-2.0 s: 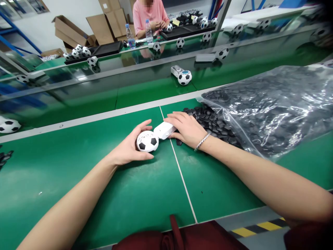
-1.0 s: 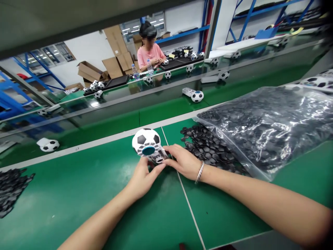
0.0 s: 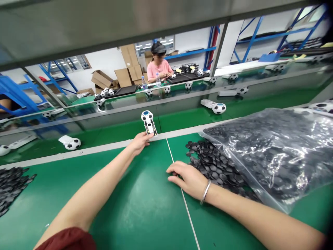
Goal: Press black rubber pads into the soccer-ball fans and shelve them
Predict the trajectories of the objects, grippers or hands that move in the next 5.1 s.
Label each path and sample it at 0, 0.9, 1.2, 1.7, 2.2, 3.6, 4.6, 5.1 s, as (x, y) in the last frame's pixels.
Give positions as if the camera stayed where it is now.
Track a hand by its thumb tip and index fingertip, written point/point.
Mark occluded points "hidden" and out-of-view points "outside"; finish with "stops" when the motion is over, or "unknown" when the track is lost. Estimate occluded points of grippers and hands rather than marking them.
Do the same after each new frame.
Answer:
white soccer-ball handheld fan: (149, 123) (211, 103) stops
left hand: (155, 133)/(156, 134) (142, 135)/(138, 131) (138, 139)/(134, 136) (136, 140)/(132, 137) (139, 144)/(136, 139) (143, 147)/(143, 143) stops
right hand: (170, 178)/(167, 174) (182, 164)/(181, 159) (187, 163)/(184, 159) (186, 163)/(179, 163) (178, 166)/(171, 166) (172, 176)/(171, 177) (172, 176)/(170, 180) (171, 178)/(172, 180)

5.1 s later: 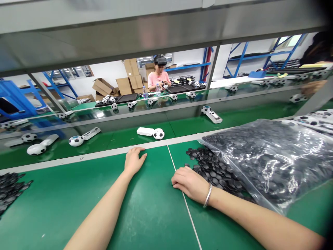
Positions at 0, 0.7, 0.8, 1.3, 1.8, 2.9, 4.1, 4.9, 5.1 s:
white soccer-ball handheld fan: (83, 138) (83, 138) (83, 138) (83, 138) (106, 128) (166, 180) (169, 180) (169, 181) (167, 181)
black pentagon rubber pad: hidden hidden hidden hidden hidden (170, 185) (169, 186) (162, 187) (161, 188)
left hand: (145, 154)/(145, 150) (147, 154)/(145, 149) (146, 153)/(143, 147) (107, 138)/(100, 137) (108, 132)/(100, 131) (171, 194)/(169, 160) (169, 193)/(166, 170) (157, 181)/(172, 172) (157, 182)/(172, 173)

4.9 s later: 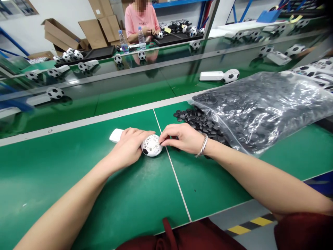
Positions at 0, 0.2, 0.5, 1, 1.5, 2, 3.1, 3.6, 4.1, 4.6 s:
white soccer-ball handheld fan: (148, 144) (147, 145) (147, 145) (146, 142) (146, 139) (142, 133) (147, 140) (147, 140) stops
black pentagon rubber pad: (162, 144) (159, 147) (156, 151) (155, 147) (151, 148) (142, 142) (143, 151) (144, 150) hidden hidden
black pentagon rubber pad: hidden hidden hidden hidden hidden hidden (160, 141) (156, 149) stops
left hand: (139, 146)/(156, 136) (140, 146)/(156, 136) (140, 146)/(155, 136) (138, 144)/(151, 133) (135, 138)/(151, 129) (153, 147)/(148, 126) (148, 154)/(159, 139) (157, 154)/(159, 138) (156, 150)/(159, 138) (155, 151)/(161, 138)
right hand: (162, 144)/(161, 144) (159, 153)/(158, 153) (156, 155)/(160, 152) (156, 149)/(159, 141) (168, 122)/(170, 120) (171, 129)/(170, 129) (161, 142)/(159, 142) (159, 147)/(158, 151) (157, 146)/(157, 147) (156, 147)/(162, 144)

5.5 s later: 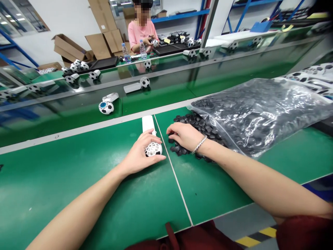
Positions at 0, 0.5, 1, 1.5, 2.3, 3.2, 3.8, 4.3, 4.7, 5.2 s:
black pentagon rubber pad: hidden (159, 145) (158, 148) stops
left hand: (163, 158)/(161, 146) (159, 160)/(151, 142) (154, 158)/(157, 143) (158, 156)/(158, 144) (156, 158)/(158, 143) (156, 158)/(156, 139) (148, 134)/(152, 137) (141, 130)/(139, 139) (143, 131)/(140, 141) (140, 129)/(137, 139)
right hand: (171, 136)/(168, 135) (161, 148)/(159, 146) (160, 151)/(156, 153) (157, 151)/(157, 152) (155, 155)/(159, 142) (158, 142)/(161, 133) (159, 143)/(161, 133) (160, 143)/(161, 133) (160, 144)/(161, 133) (163, 145)/(160, 129)

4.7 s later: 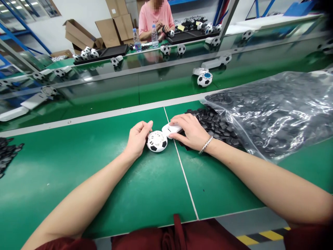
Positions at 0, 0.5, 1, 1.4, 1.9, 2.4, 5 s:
white soccer-ball handheld fan: (162, 137) (163, 137) (163, 137) (168, 136) (172, 134) (175, 133) (160, 89)
white soccer-ball handheld fan: (10, 115) (10, 115) (10, 115) (10, 115) (10, 115) (10, 115) (52, 89)
left hand: (153, 122)/(149, 132) (150, 120)/(146, 130) (154, 125)/(152, 128) (168, 154)/(165, 131) (165, 160)/(166, 131) (165, 155)/(166, 131) (91, 96)/(78, 90)
right hand: (169, 136)/(170, 126) (171, 138)/(169, 121) (171, 138)/(169, 122) (172, 137)/(169, 122) (172, 137)/(170, 123) (174, 133)/(180, 114) unknown

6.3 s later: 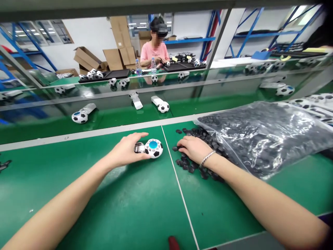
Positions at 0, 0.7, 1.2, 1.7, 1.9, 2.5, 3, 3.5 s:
white soccer-ball handheld fan: (148, 149) (155, 158) (157, 160) (156, 160) (156, 160) (157, 159) (157, 158) (154, 157)
black pentagon rubber pad: (175, 149) (176, 148) (167, 157) (161, 165) (161, 165) (161, 166) (161, 165) (151, 163)
left hand: (151, 157)/(149, 137) (155, 169)/(156, 147) (160, 168)/(159, 144) (166, 170)/(160, 146) (166, 169)/(160, 147) (164, 169)/(161, 147) (165, 168)/(163, 149) (145, 161)/(156, 144)
right hand: (180, 148)/(179, 148) (177, 145)/(177, 145) (169, 158)/(168, 157) (162, 167)/(167, 166) (163, 167)/(166, 165) (166, 167)/(167, 164) (163, 166)/(161, 150) (178, 145)/(177, 145)

